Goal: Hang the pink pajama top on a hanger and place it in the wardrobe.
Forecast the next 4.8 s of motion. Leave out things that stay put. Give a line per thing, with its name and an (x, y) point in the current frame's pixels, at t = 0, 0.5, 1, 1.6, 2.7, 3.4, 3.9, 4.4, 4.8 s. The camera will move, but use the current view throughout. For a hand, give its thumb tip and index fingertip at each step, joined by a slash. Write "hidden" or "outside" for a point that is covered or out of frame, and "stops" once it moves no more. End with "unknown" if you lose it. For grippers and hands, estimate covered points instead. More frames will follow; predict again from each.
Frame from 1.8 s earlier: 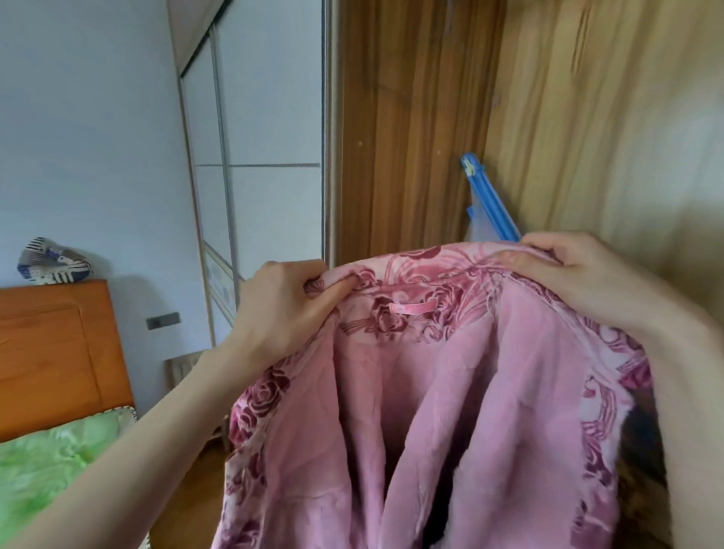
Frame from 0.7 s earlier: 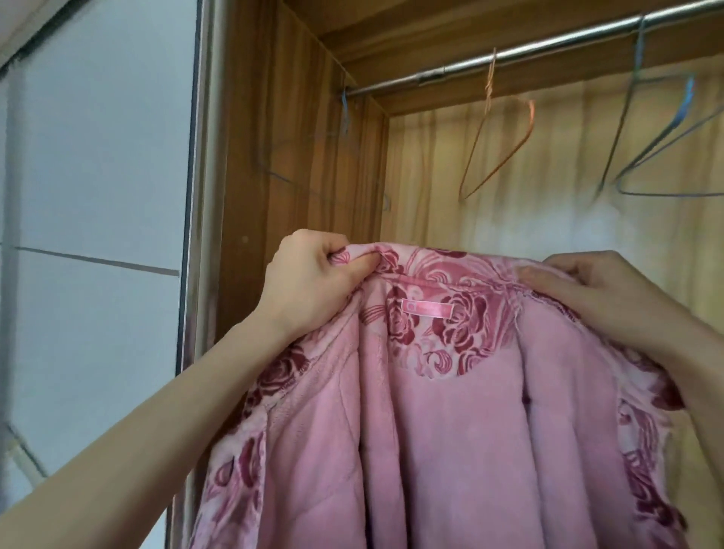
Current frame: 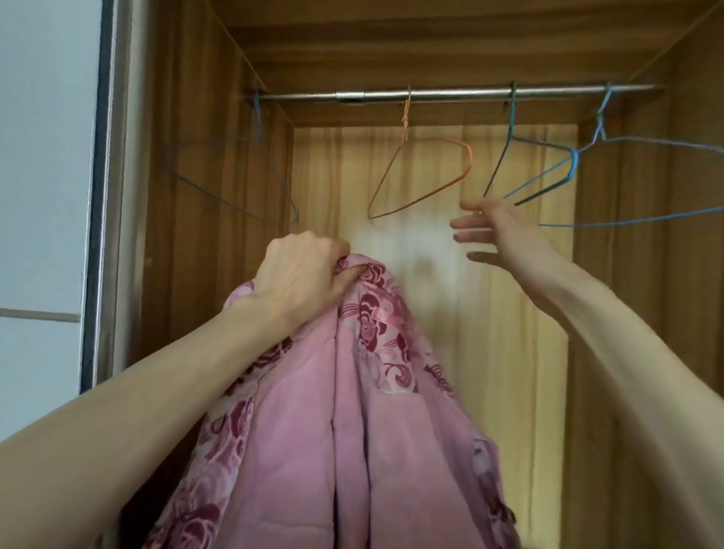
pink floral pajama top: (345, 419) (340, 386) (331, 397) (328, 403) (298, 481) (339, 479) (338, 493) (334, 479) (338, 472)
orange wire hanger: (416, 171) (416, 171) (391, 176) (419, 200) (474, 384) (415, 409) (431, 419) (417, 398) (431, 389)
left hand: (365, 259)/(334, 269) (369, 264)/(338, 272) (368, 263)/(335, 271) (358, 268)/(323, 276) (328, 284)/(295, 283) (369, 303)/(322, 310) (371, 310)/(344, 340) (339, 291)/(314, 326) (347, 281)/(326, 309)
right hand: (483, 207)/(460, 211) (414, 142)/(426, 147) (433, 168)/(422, 178) (418, 202)/(428, 218) (468, 337)/(456, 355) (371, 339)/(367, 358) (386, 337)/(423, 352) (397, 397)/(377, 359) (373, 438)/(366, 436)

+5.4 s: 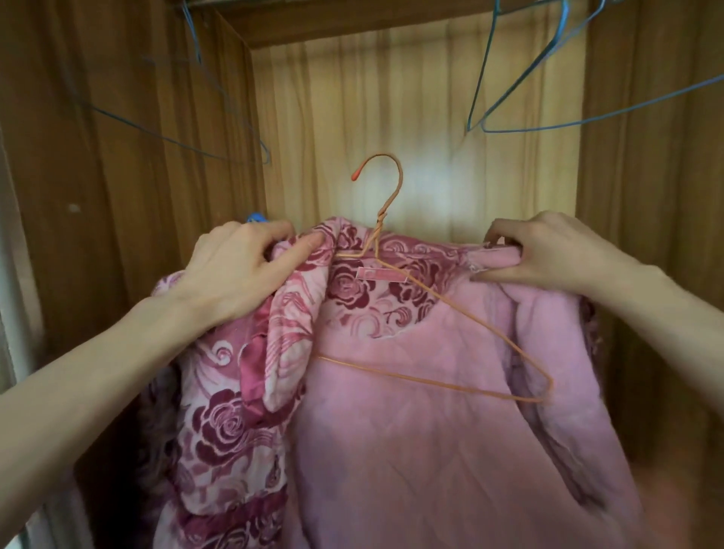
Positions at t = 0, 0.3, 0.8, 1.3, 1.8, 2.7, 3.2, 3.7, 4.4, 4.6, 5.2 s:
pink floral pajama top: (379, 396) (378, 392) (380, 389) (355, 399) (393, 404) (380, 377) (395, 370) (386, 246) (397, 191) (396, 183) (392, 216)
orange wire hanger: (385, 317) (379, 308) (364, 298) (354, 302) (373, 293) (358, 261) (373, 262) (349, 79) (338, 27) (340, 23) (349, 47)
left hand: (317, 237)/(278, 259) (332, 245)/(281, 262) (305, 231)/(258, 248) (292, 221)/(256, 260) (340, 259)/(298, 256) (333, 226)/(284, 238) (345, 219)/(307, 239) (313, 27)/(296, 69) (345, 28)/(328, 50) (361, 55)/(331, 55) (357, 84)/(339, 71)
right hand: (469, 279)/(485, 247) (461, 263)/(489, 235) (454, 247)/(471, 215) (443, 305)/(440, 306) (423, 231)/(452, 220) (419, 225)/(445, 226) (423, 239)/(444, 231) (392, 20)/outside outside outside (371, 27)/(386, 12)

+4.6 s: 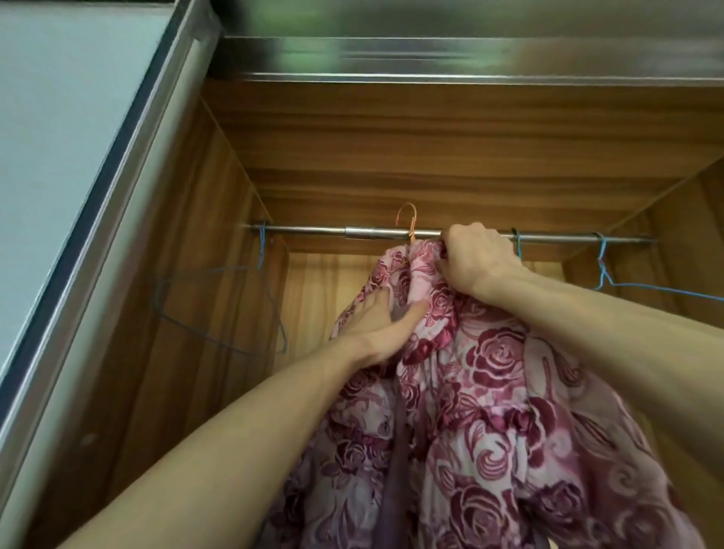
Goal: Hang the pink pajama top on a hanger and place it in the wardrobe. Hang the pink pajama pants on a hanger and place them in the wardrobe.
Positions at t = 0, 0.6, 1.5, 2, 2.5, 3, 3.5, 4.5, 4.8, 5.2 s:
pink floral pajama top: (447, 413) (438, 449) outside outside outside hidden hidden hidden hidden hidden
orange wire hanger: (409, 272) (412, 288) (398, 294) hidden hidden hidden hidden hidden hidden hidden
left hand: (427, 298)/(385, 284) (417, 317)/(389, 297) (498, 434)/(468, 357) outside unknown
right hand: (438, 255)/(450, 249) (431, 276)/(441, 266) (509, 416)/(524, 336) unknown

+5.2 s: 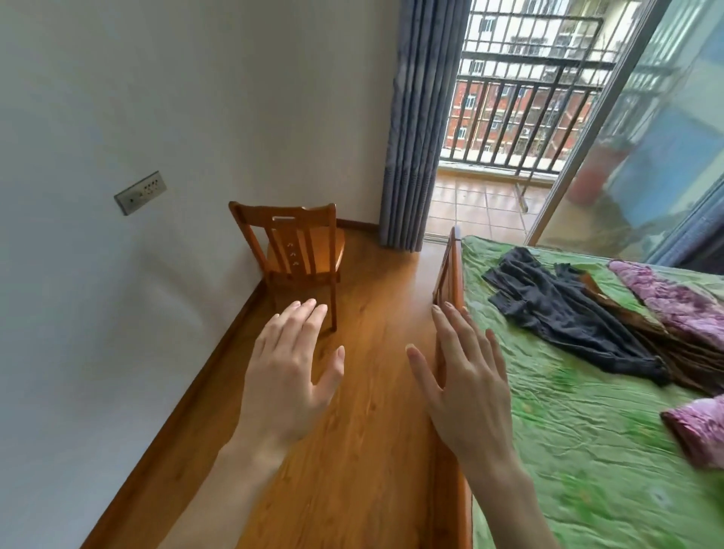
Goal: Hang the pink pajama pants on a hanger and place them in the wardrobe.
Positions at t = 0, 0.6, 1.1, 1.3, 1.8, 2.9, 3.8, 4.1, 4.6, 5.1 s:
left hand: (343, 347)/(326, 308) (376, 213)/(368, 199) (390, 146)/(385, 138) (408, 142)/(404, 135) (447, 110)/(442, 103) (501, 95)/(505, 89) (597, 99)/(606, 95) (645, 105)/(656, 103) (723, 117)/outside outside
right hand: (413, 345)/(439, 306) (406, 218)/(426, 201) (418, 152)/(436, 141) (432, 144)/(450, 135) (471, 108)/(487, 104) (517, 93)/(533, 95) (603, 104)/(623, 108) (646, 110)/(666, 114) (722, 115)/outside outside

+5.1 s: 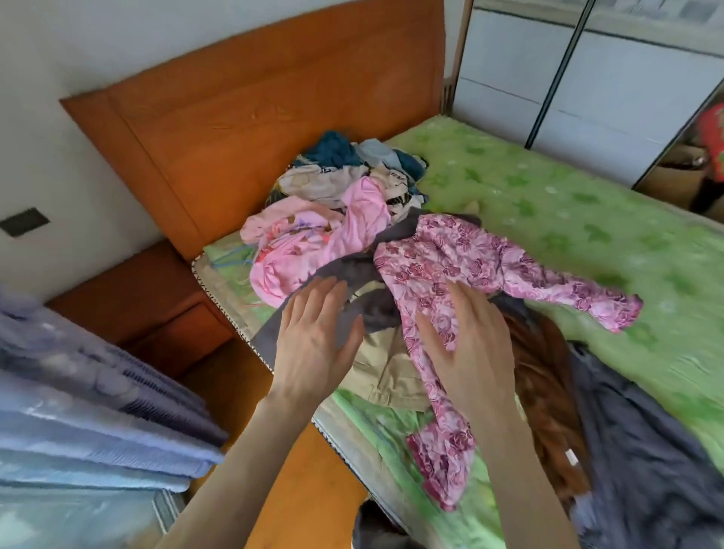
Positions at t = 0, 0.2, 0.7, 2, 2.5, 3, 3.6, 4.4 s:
pink floral pajama pants: (452, 272) (452, 272) (452, 272) (436, 283) (435, 274) (444, 262) (478, 252) (592, 365)
left hand: (356, 315)/(341, 286) (360, 266)/(346, 242) (374, 208)/(367, 195) (388, 241)/(387, 245) (393, 237)/(390, 232) (404, 218)/(399, 207) (459, 180)/(459, 152) (626, 196)/(633, 171)
right hand: (422, 315)/(450, 284) (415, 265)/(440, 241) (418, 201)/(441, 190) (419, 224)/(424, 207) (432, 215)/(441, 213) (481, 209)/(488, 201) (588, 220)/(616, 197) outside

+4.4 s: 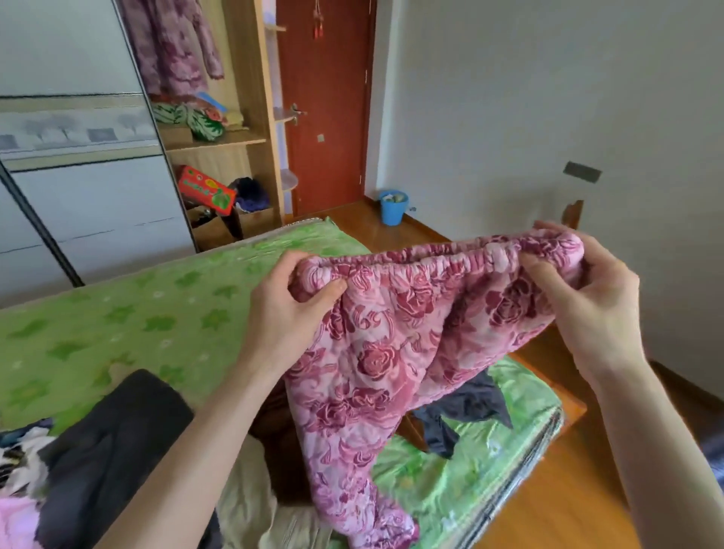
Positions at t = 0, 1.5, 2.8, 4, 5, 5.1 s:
pink floral pajama pants: (385, 357) outside (687, 184) (546, 150) (434, 121) (424, 118)
left hand: (343, 281)/(324, 267) outside (680, 130)/(674, 124) (528, 118)/(523, 115) (412, 101)/(407, 97) (403, 99)/(398, 96)
right hand: (527, 255)/(537, 226) outside outside (558, 110)/(555, 105) (439, 100)/(437, 92) (428, 97)/(427, 89)

